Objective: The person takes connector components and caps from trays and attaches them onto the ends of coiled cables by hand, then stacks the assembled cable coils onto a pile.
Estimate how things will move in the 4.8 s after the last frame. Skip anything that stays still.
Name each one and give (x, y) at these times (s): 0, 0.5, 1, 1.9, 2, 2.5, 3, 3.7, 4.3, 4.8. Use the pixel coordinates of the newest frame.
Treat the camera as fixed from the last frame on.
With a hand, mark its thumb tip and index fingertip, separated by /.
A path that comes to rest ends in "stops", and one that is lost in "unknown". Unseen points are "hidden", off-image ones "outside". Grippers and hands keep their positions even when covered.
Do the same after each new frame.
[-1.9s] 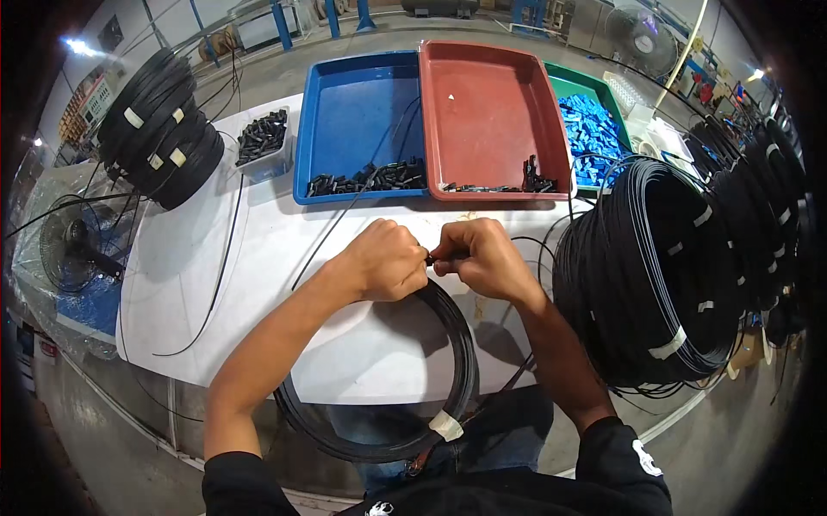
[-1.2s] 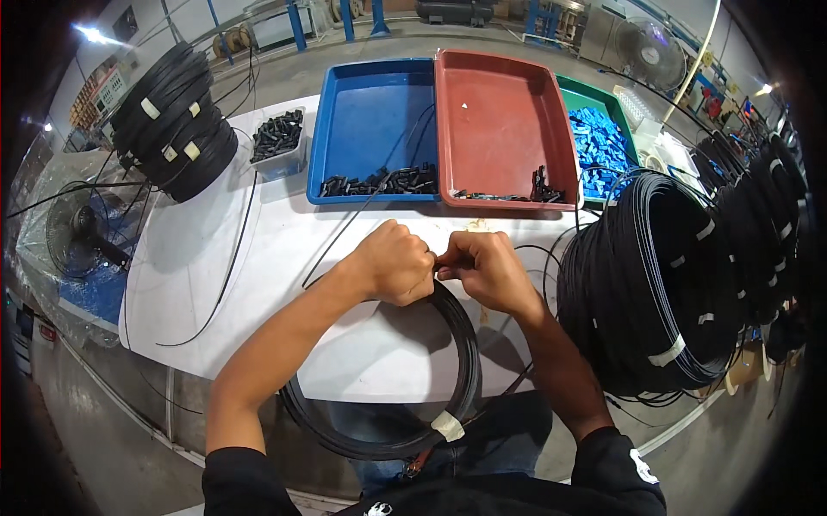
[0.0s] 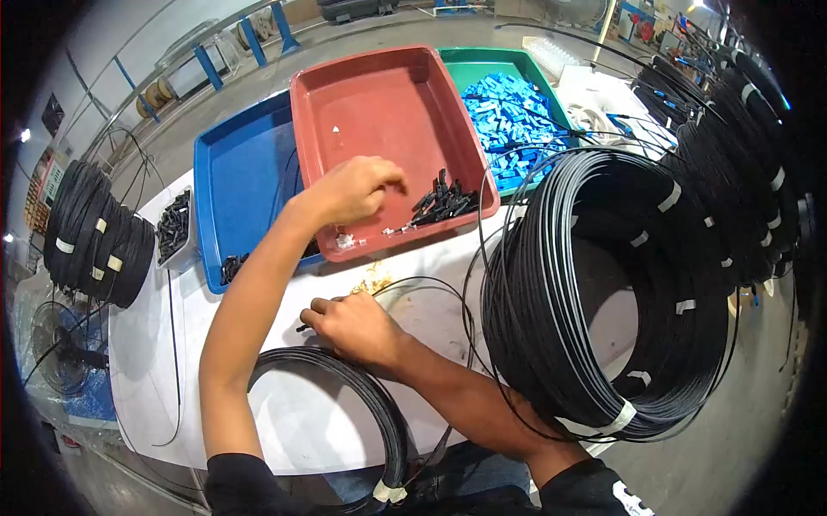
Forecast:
black connector body: (304, 328) (307, 339) (306, 340) (309, 338) (308, 335) (310, 326) (318, 292) (318, 293) (311, 287) (309, 287)
tiny white connector piece: hidden hidden hidden hidden hidden hidden (317, 196) (332, 188) (269, 273) (295, 287)
left hand: (374, 194)/(402, 187) (357, 241)/(377, 242) (354, 228)/(366, 222) (343, 222)/(353, 218) (343, 222)/(355, 219) (346, 208)/(370, 204) (318, 208)/(340, 203) (348, 191)/(353, 184) (261, 274)/(257, 263) (282, 290)/(285, 278)
right hand: (324, 336)/(315, 320) (330, 341)/(320, 329) (329, 344)/(320, 332) (332, 339)/(323, 327) (330, 337)/(324, 326) (333, 329)/(323, 316) (335, 291)/(332, 286) (339, 297)/(331, 287) (329, 295)/(324, 281) (333, 296)/(327, 281)

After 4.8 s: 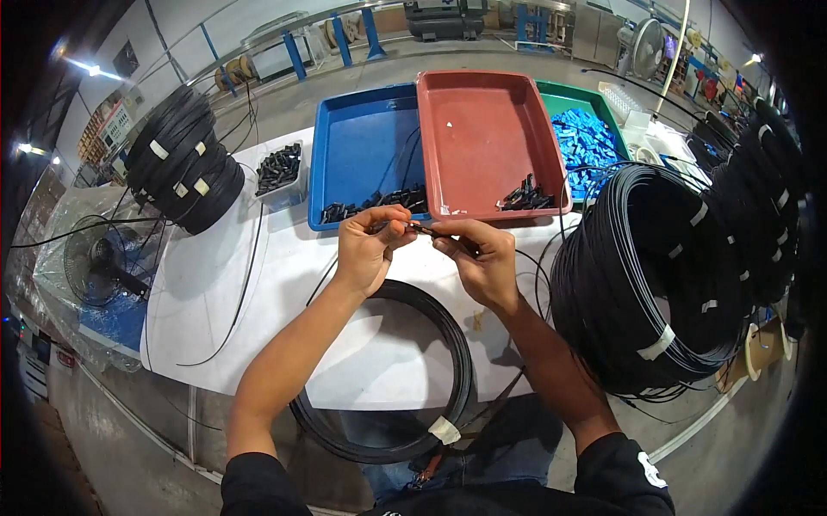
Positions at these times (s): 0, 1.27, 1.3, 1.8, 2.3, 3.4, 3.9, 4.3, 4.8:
taped black cable coil: (381, 372) (379, 373) (381, 372) (381, 378) (372, 372) (377, 352) (383, 358) (375, 375) (379, 369)
black connector body: (420, 228) (417, 254) (421, 254) (422, 279) (416, 254) hidden hidden (402, 267) (411, 230)
blue connector housing: hidden hidden hidden hidden hidden hidden hidden (533, 83) (356, 223)
left hand: (398, 224)/(399, 218) (402, 254)/(412, 240) (405, 256)/(414, 242) (408, 290)/(417, 280) (420, 286)/(423, 249) (566, 131)/(560, 115) (569, 121)/(564, 112) (540, 85)/(540, 84) (349, 225)/(349, 202)
right hand: (437, 241)/(436, 226) (436, 256)/(434, 246) (437, 256)/(434, 249) (436, 275)/(426, 272) (429, 261)/(417, 251) (431, 278)/(430, 258) (429, 276)/(428, 255) (425, 281)/(413, 263) (426, 236)/(419, 223)

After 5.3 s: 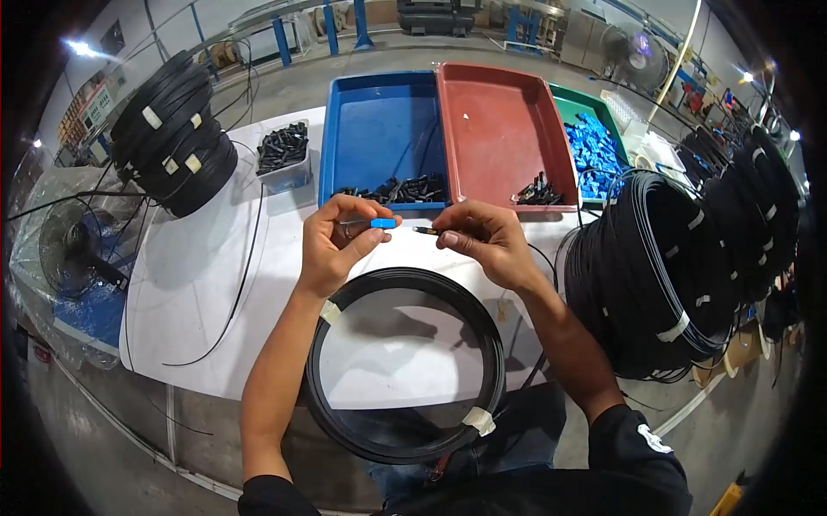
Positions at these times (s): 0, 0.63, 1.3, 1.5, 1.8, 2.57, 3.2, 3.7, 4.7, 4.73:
black connector body: (425, 231) (424, 239) (413, 245) (410, 250) (415, 251) (428, 262) (426, 276) stops
blue connector housing: (382, 223) (396, 239) (397, 243) (398, 246) (398, 246) (414, 263) (411, 280) stops
left hand: (379, 232)/(374, 212) (392, 247)/(391, 231) (390, 249)/(385, 236) (389, 254)/(385, 240) (390, 255)/(386, 241) (404, 271)/(408, 242) (411, 286)/(387, 267) (409, 284)/(383, 270) (398, 292)/(391, 281) (396, 293)/(387, 284)
right hand: (443, 237)/(438, 224) (441, 250)/(436, 233) (452, 265)/(425, 243) (444, 276)/(418, 249) (445, 275)/(425, 254) (441, 268)/(445, 253) (433, 279)/(445, 267) stops

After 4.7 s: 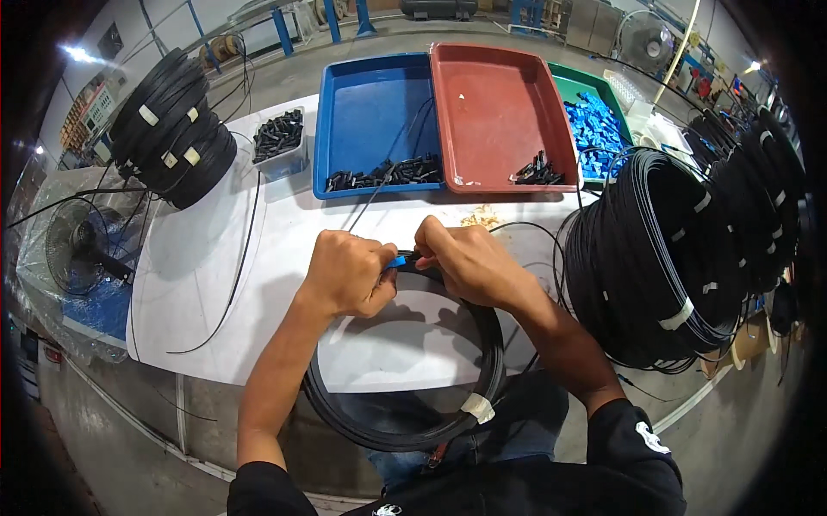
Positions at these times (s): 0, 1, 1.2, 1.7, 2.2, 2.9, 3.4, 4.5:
black connector body: (411, 258) (418, 273) (428, 248) (413, 238) (423, 219) (413, 233) (410, 239) (421, 262)
blue connector housing: (397, 262) (409, 280) (409, 255) (392, 242) (373, 231) (378, 237) (384, 241) (403, 260)
left hand: (388, 276)/(379, 267) (398, 300)/(387, 286) (417, 287)/(394, 252) (394, 251)/(388, 226) (365, 232)/(357, 214) (369, 234)/(342, 218) (385, 239)/(372, 222) (400, 265)/(391, 262)
right hand: (424, 260)/(431, 245) (429, 278)/(435, 259) (431, 257)/(440, 236) (437, 245)/(432, 235) (445, 229)/(443, 222) (443, 241)/(439, 232) (434, 243)/(437, 238) (437, 265)/(442, 251)

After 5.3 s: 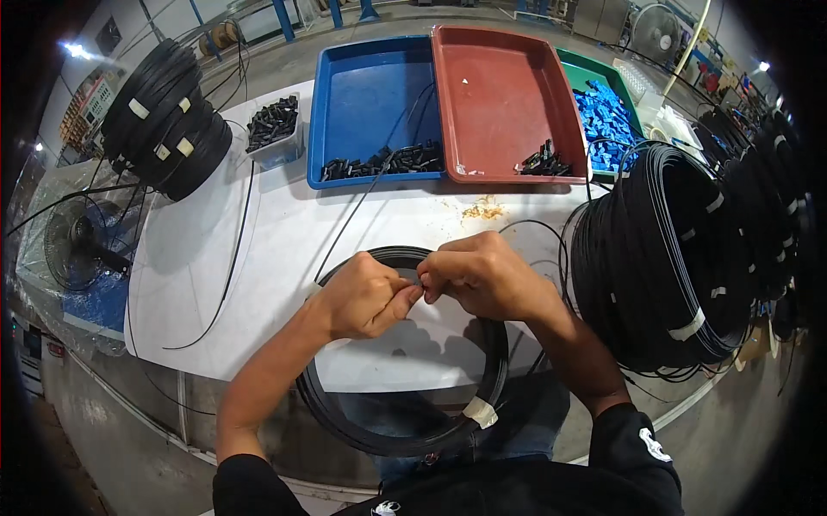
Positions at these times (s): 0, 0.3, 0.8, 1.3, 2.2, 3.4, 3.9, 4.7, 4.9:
taped black cable coil: (402, 351) (402, 351) (401, 351) (405, 352) (403, 347) (292, 395) (446, 292) (451, 317) (451, 317)
black connector body: (418, 269) (419, 273) (416, 288) (423, 298) (438, 236) hidden hidden hidden hidden
blue connector housing: (398, 274) (399, 282) (397, 298) (404, 310) (414, 239) hidden hidden (263, 183) (263, 183)
left hand: (415, 295)/(398, 307) (412, 295)/(388, 291) (397, 315)/(383, 311) (403, 323)/(392, 321) (318, 256)/(319, 240) (300, 440)/(328, 451) (218, 391)/(257, 336) (324, 321)/(277, 305) (353, 332)/(308, 298)
right hand: (439, 291)/(438, 283) (442, 271)/(450, 248) (446, 289)/(440, 275) (460, 294)/(448, 287) (442, 255)/(435, 221) (484, 509)/(532, 470) (519, 422)/(548, 349) (469, 418)/(448, 429) (457, 370)/(457, 365)

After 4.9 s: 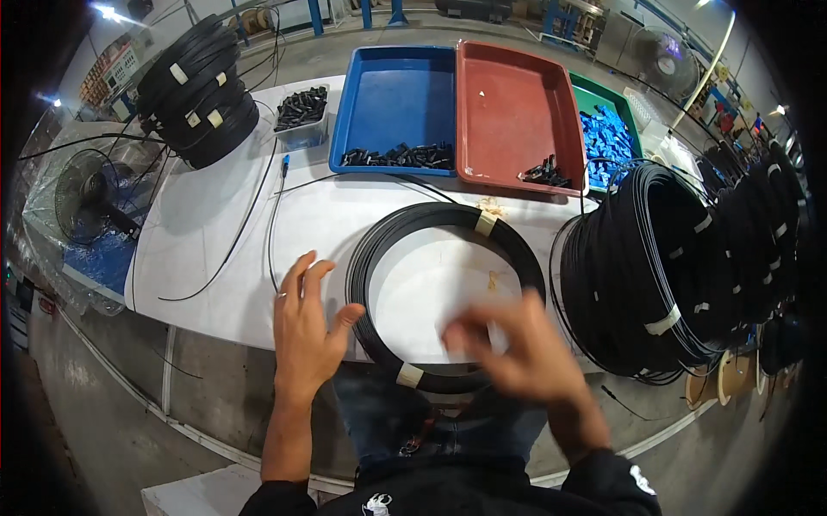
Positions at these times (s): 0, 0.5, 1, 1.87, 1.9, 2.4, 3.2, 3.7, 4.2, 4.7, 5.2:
taped black cable coil: (446, 297) (454, 305) (459, 303) (457, 312) (458, 311) (459, 309) (426, 353) (424, 362) (423, 361) (426, 376) (409, 397)
small black connector cap: hidden hidden hidden hidden hidden hidden hidden (369, 157) (395, 168) (440, 178) (440, 169)
left hand: (359, 299)/(320, 263) (409, 310)/(380, 255) (407, 305)/(388, 254) (355, 162)/(355, 156) (354, 156)/(355, 150) (405, 294)/(390, 232) (411, 223)/(411, 199) (366, 158)/(364, 151) (394, 170)/(394, 161) (436, 189)/(443, 157) (438, 179)/(436, 146)
right hand: (452, 338)/(452, 335) (415, 196)/(424, 181) (305, 212)/(298, 184) (422, 134)/(421, 124) (418, 139)/(415, 130) (422, 84)/(420, 70) (453, 197)/(453, 188) (453, 200)/(448, 191) (459, 182)/(463, 174) (461, 189)/(468, 188) (467, 168)/(472, 163)

